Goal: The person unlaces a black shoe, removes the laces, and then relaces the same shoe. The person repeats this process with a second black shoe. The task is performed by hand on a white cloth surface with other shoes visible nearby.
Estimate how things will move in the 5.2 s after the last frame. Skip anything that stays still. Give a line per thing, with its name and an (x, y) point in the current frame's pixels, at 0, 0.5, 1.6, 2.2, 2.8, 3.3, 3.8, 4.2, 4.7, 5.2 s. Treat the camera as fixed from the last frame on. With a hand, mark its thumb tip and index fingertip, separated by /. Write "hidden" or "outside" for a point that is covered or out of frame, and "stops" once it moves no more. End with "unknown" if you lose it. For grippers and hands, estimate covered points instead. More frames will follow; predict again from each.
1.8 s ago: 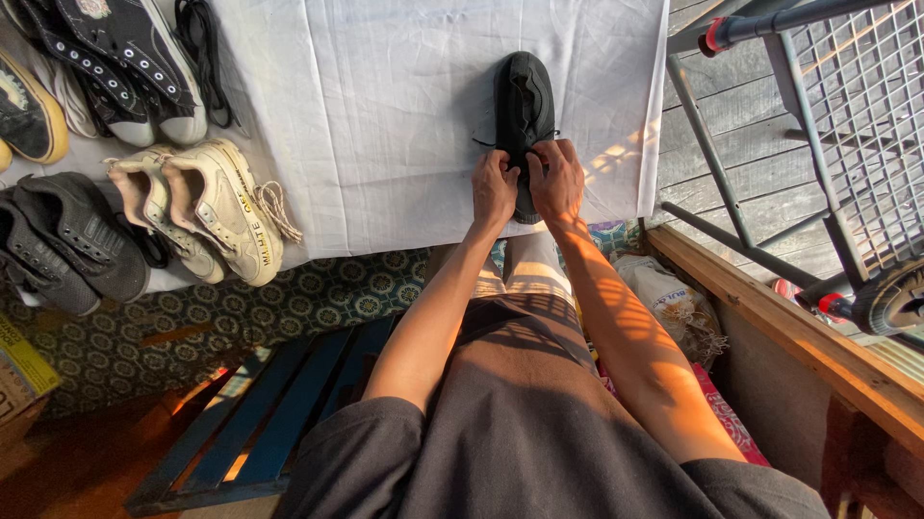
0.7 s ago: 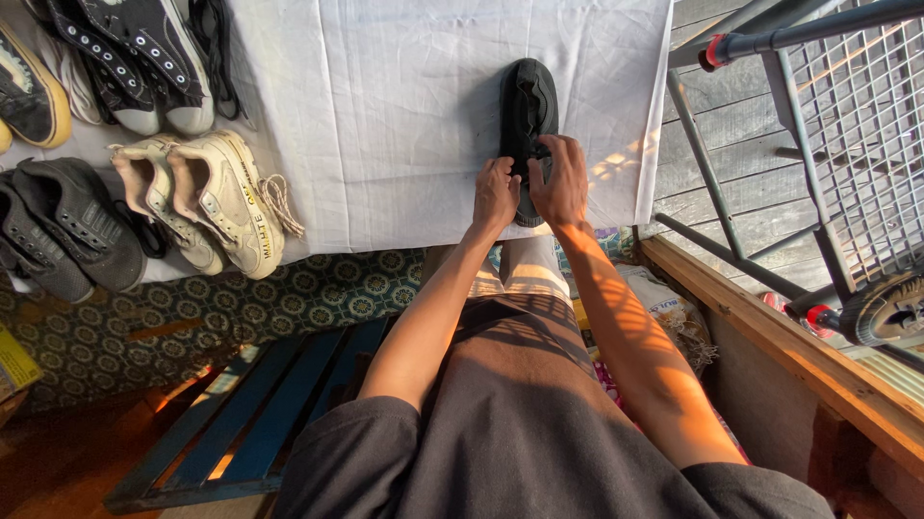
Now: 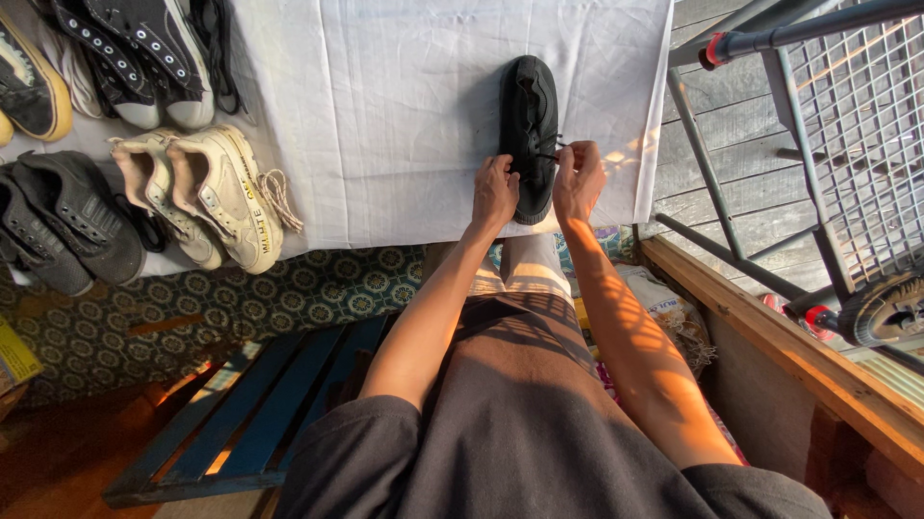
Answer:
black shoelace: (543, 153) (551, 153) (544, 155) (543, 156) (534, 156) (536, 154) (529, 158) (528, 156) (529, 154) (526, 145)
left hand: (515, 174)/(510, 157) (523, 161)/(519, 155) (527, 164)/(520, 155) (532, 165)/(520, 156) (515, 168)/(512, 166) (518, 164)/(511, 165) (493, 160)/(494, 163) (518, 177)/(502, 174) (519, 179)/(495, 167) (515, 175)/(492, 161)
right hand: (569, 147)/(568, 149) (559, 158)/(573, 150) (533, 164)/(556, 158) (536, 164)/(558, 157) (534, 164)/(558, 158) (534, 163)/(558, 157) (533, 167)/(558, 156) (529, 167)/(535, 159) (533, 165)/(539, 162) (534, 160)/(540, 155)

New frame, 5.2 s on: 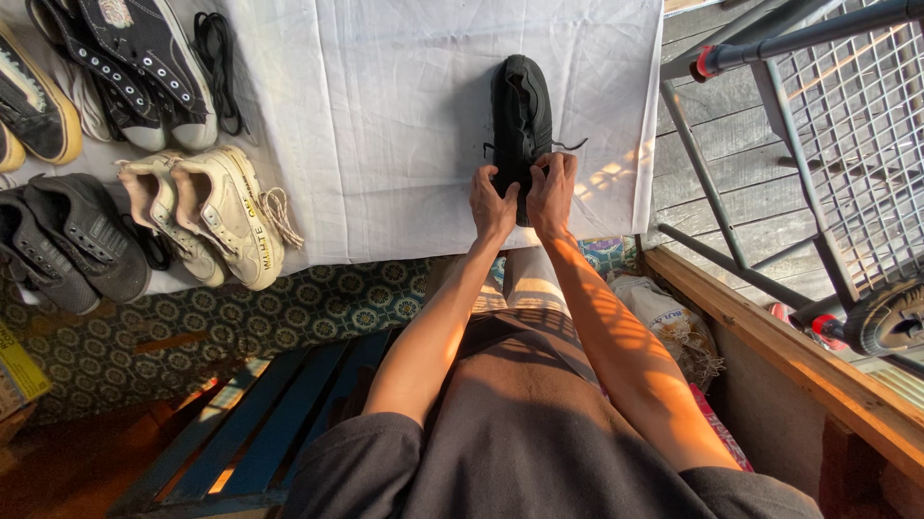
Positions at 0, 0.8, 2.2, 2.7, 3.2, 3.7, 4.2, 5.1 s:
black shoelace: (527, 154) (521, 147) (526, 145) (524, 145) (532, 149) (547, 152) stops
left hand: (517, 184)/(494, 171) (508, 178)/(494, 157) (514, 184)/(507, 153) (512, 183)/(505, 154) (515, 183)/(504, 155) (511, 164)/(506, 148) (516, 155)/(509, 158) (518, 160)/(513, 157)
right hand: (536, 169)/(541, 163) (517, 165)/(527, 146) (525, 161)/(537, 139) (518, 163)/(530, 150) (546, 145)/(549, 146) (572, 150)/(571, 152) (522, 170)/(584, 150) (525, 168)/(580, 147)

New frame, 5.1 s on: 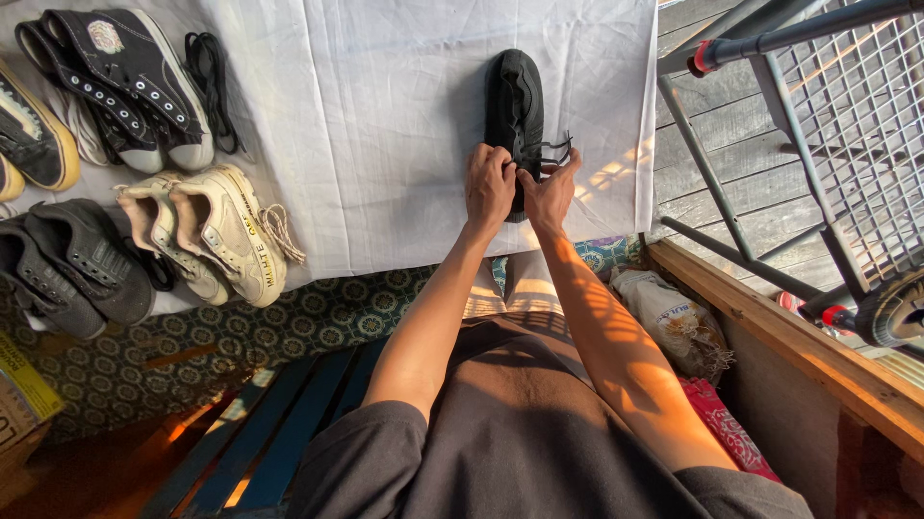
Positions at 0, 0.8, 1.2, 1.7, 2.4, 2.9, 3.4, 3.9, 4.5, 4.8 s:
black shoelace: (539, 156) (535, 157) (526, 159) (533, 157) (529, 158) (516, 161) stops
left hand: (512, 165)/(507, 162) (512, 161)/(505, 160) (489, 169)/(489, 171) (508, 159)/(502, 163) (512, 155)/(504, 160) (475, 156)/(470, 160) (505, 173)/(496, 171) (503, 175)/(498, 172) stops
right hand: (520, 171)/(574, 148) (520, 171)/(574, 148) (521, 171)/(575, 148) (520, 173)/(575, 148) (520, 172)/(571, 147) (522, 171)/(572, 144) (517, 171)/(524, 163) (517, 168)/(522, 166) (518, 168)/(523, 160) (534, 160)/(542, 159)

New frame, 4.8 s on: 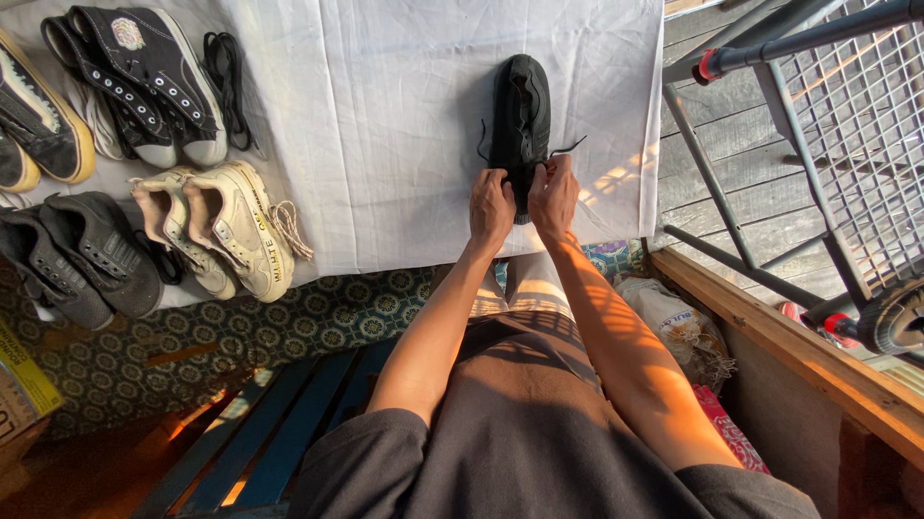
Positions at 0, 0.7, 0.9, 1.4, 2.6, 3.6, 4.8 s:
black shoelace: (524, 163) (523, 163) (523, 164) (521, 160) (524, 162) (547, 162) (535, 169)
right hand: (541, 164)/(549, 164) (532, 166)/(536, 163) (547, 163)/(552, 161) (518, 171)/(523, 160) (531, 168)/(534, 166) (543, 181)/(574, 165) (528, 177)/(554, 173)

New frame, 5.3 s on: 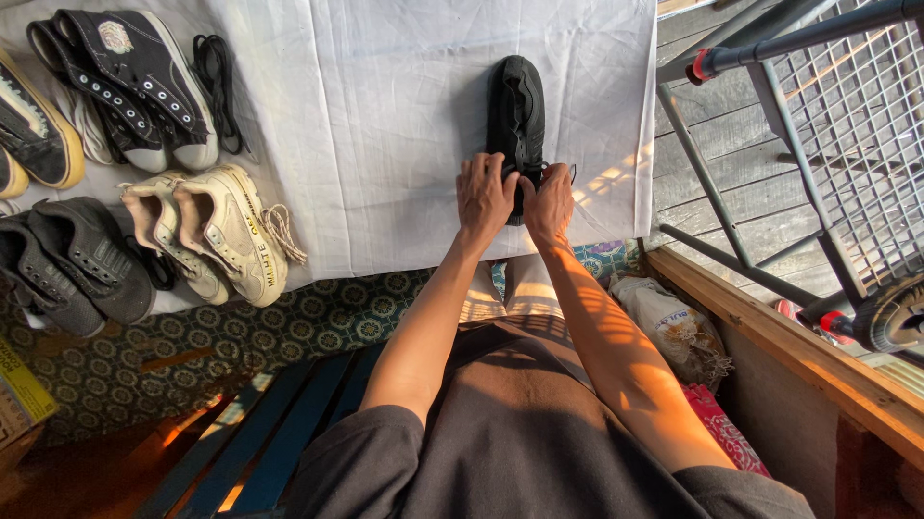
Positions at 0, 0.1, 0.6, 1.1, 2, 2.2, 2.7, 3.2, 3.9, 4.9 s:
black shoelace: (531, 169) (532, 169) (515, 172) (530, 170) (514, 171) (512, 171) (526, 172) (515, 172) stops
left hand: (512, 176)/(501, 162) (518, 175)/(508, 170) (479, 184)/(474, 180) (513, 170)/(507, 164) (501, 188)/(494, 166) (505, 194)/(499, 165) (505, 194)/(496, 164) (507, 197)/(498, 186) stops
right hand: (521, 179)/(548, 173) (521, 178)/(548, 173) (524, 179)/(549, 175) (523, 178)/(548, 175) (516, 180)/(519, 171) (517, 174)/(518, 171) (543, 174)/(548, 170) (517, 173)/(521, 170) stops

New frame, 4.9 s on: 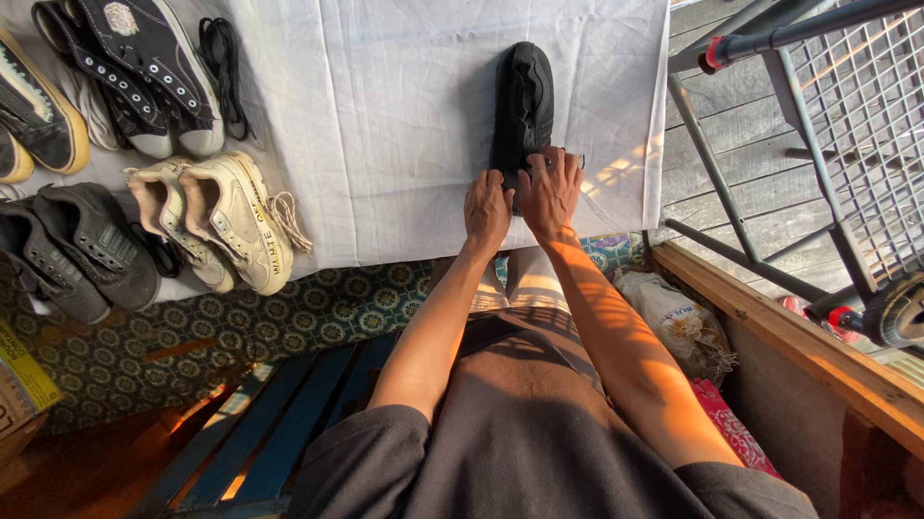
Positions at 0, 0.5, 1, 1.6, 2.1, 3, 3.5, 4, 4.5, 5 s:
black shoelace: (523, 164) (530, 167) (548, 170) (543, 166) (531, 167) stops
left hand: (511, 191)/(502, 181) (510, 192)/(501, 183) (511, 185)/(504, 172) (517, 173)/(514, 174) (494, 177)/(489, 171) (496, 167)/(489, 156) (510, 174)/(505, 166) (484, 172)/(479, 169) (490, 177)/(483, 158) (497, 175)/(493, 171)
right hand: (522, 173)/(530, 160) (540, 167)/(548, 168) (573, 172)/(577, 174) (525, 181)/(550, 167) (528, 177)/(552, 169) (529, 177)/(555, 170) (533, 175)/(557, 172) (533, 178)/(558, 173) (530, 179)/(553, 165) (538, 177)/(545, 167)

